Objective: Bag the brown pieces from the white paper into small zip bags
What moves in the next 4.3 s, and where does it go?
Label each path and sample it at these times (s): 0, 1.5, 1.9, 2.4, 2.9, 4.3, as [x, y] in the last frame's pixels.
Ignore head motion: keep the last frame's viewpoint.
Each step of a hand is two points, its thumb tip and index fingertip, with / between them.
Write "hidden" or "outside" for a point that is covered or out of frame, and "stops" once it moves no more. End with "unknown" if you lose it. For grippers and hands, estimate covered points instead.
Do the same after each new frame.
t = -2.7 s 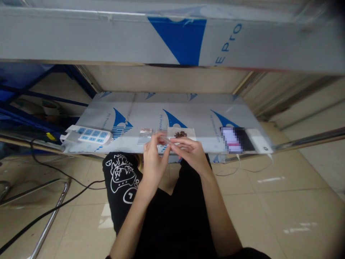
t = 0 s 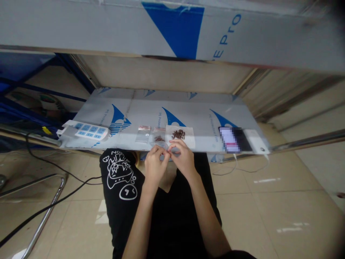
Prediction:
small clear zip bag: [167, 154] [155, 152] [160, 154] [164, 156] [158, 155] [157, 155]
left hand: [166, 152]/[167, 157] [162, 152]/[158, 145] [162, 155]/[162, 149] [165, 157]/[168, 152] [162, 149]/[161, 147] [163, 152]/[160, 148]
right hand: [171, 150]/[167, 149] [174, 139]/[173, 137] [171, 140]/[172, 139] [169, 151]/[168, 152] [175, 138]/[175, 137] [180, 139]/[180, 136]

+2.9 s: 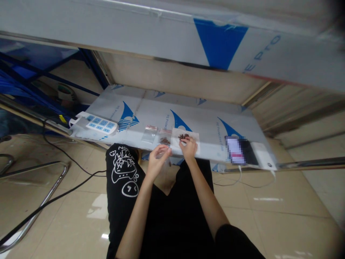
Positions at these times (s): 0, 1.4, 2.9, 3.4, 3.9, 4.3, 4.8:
left hand: [169, 150]/[168, 148] [170, 153]/[167, 150] [168, 152]/[167, 148] [174, 160]/[172, 156] [169, 153]/[170, 155] [169, 152]/[167, 150] [171, 154]/[169, 150]
right hand: [181, 142]/[181, 140] [185, 143]/[186, 140] [183, 141]/[184, 140] [175, 153]/[174, 151] [192, 145]/[190, 143] [192, 144]/[192, 142] [188, 140]/[190, 140]

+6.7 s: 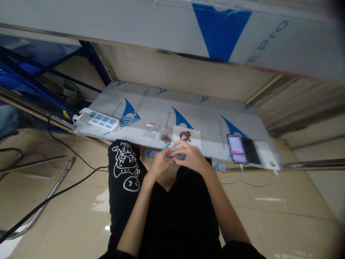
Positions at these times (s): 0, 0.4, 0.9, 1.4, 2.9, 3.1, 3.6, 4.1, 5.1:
small clear zip bag: [169, 157] [175, 155] [174, 153] [176, 153] [178, 155] [178, 155] [184, 161] [191, 166] [171, 168]
left hand: [174, 160]/[175, 155] [176, 152]/[178, 150] [171, 147]/[169, 147] [170, 147]/[170, 149] [177, 151]/[177, 151] [178, 151]/[177, 151] [188, 153]/[185, 157] [189, 155]/[189, 155] [170, 161]/[171, 170]
right hand: [175, 158]/[171, 156] [179, 152]/[178, 143] [182, 147]/[180, 146] [185, 149]/[183, 147] [183, 151]/[181, 151] [183, 151]/[181, 151] [192, 153]/[190, 152] [202, 159]/[192, 158] [175, 155]/[174, 158]

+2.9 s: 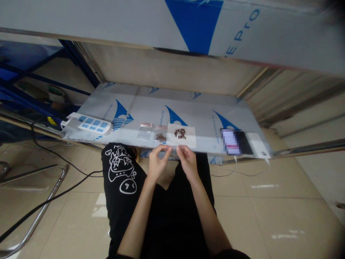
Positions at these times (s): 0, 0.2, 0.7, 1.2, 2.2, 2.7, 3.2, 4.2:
small clear zip bag: [173, 153] [173, 153] [177, 157] [182, 161] [165, 167] [172, 172] [161, 158] [161, 133]
left hand: [171, 149]/[171, 149] [172, 149]/[171, 149] [180, 151]/[178, 155] [182, 152]/[182, 152] [163, 160]/[165, 168] [171, 161]/[173, 170] [156, 147]/[156, 150] [146, 129]/[145, 124]
right hand: [177, 148]/[176, 148] [177, 149]/[176, 149] [185, 150]/[183, 149] [193, 155]/[184, 155] [167, 154]/[167, 157] [176, 158]/[176, 161] [184, 162]/[182, 159] [202, 175]/[199, 170]

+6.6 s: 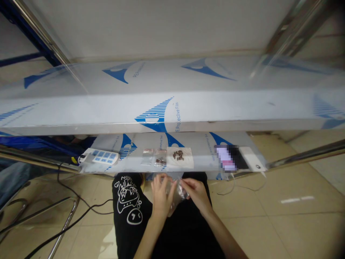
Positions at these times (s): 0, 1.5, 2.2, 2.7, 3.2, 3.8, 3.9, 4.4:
small clear zip bag: [181, 191] [175, 198] [178, 198] [180, 193] [179, 195] [181, 195] [179, 195] [178, 197]
left hand: [175, 183]/[173, 182] [175, 190]/[177, 199] [180, 195]/[182, 195] [181, 194]/[184, 195] [179, 194]/[181, 199] [180, 194]/[182, 198] [179, 195]/[182, 197] [182, 208]/[183, 187]
right hand: [181, 181]/[178, 183] [178, 198]/[171, 190] [181, 195]/[178, 194] [182, 194]/[178, 189] [182, 194]/[179, 196] [186, 194]/[182, 192] [184, 195]/[179, 191] [178, 202]/[176, 201]

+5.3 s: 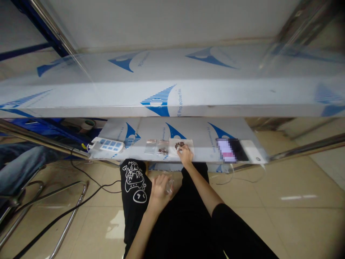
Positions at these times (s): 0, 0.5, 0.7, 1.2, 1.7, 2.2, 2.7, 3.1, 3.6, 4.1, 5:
small clear zip bag: [169, 186] [170, 186] [169, 186] [167, 182] [169, 179] [166, 180] [163, 181] [161, 184] [167, 183] [168, 182] [161, 180]
left hand: [169, 186]/[173, 177] [171, 185]/[174, 177] [170, 184]/[173, 175] [168, 181]/[171, 174] [170, 176]/[172, 170] [166, 174]/[168, 172] [166, 175]/[165, 172] [165, 178]/[165, 174] [171, 180]/[172, 177] [164, 168]/[165, 166] [168, 177]/[167, 173]
right hand: [179, 151]/[179, 149] [179, 149]/[178, 150] [178, 149]/[178, 149] [170, 180]/[169, 178] [174, 169]/[172, 169] [176, 148]/[177, 147] [179, 151]/[180, 150] [178, 150]/[178, 150] [169, 183]/[168, 181] [187, 163]/[186, 162] [178, 147]/[179, 147]

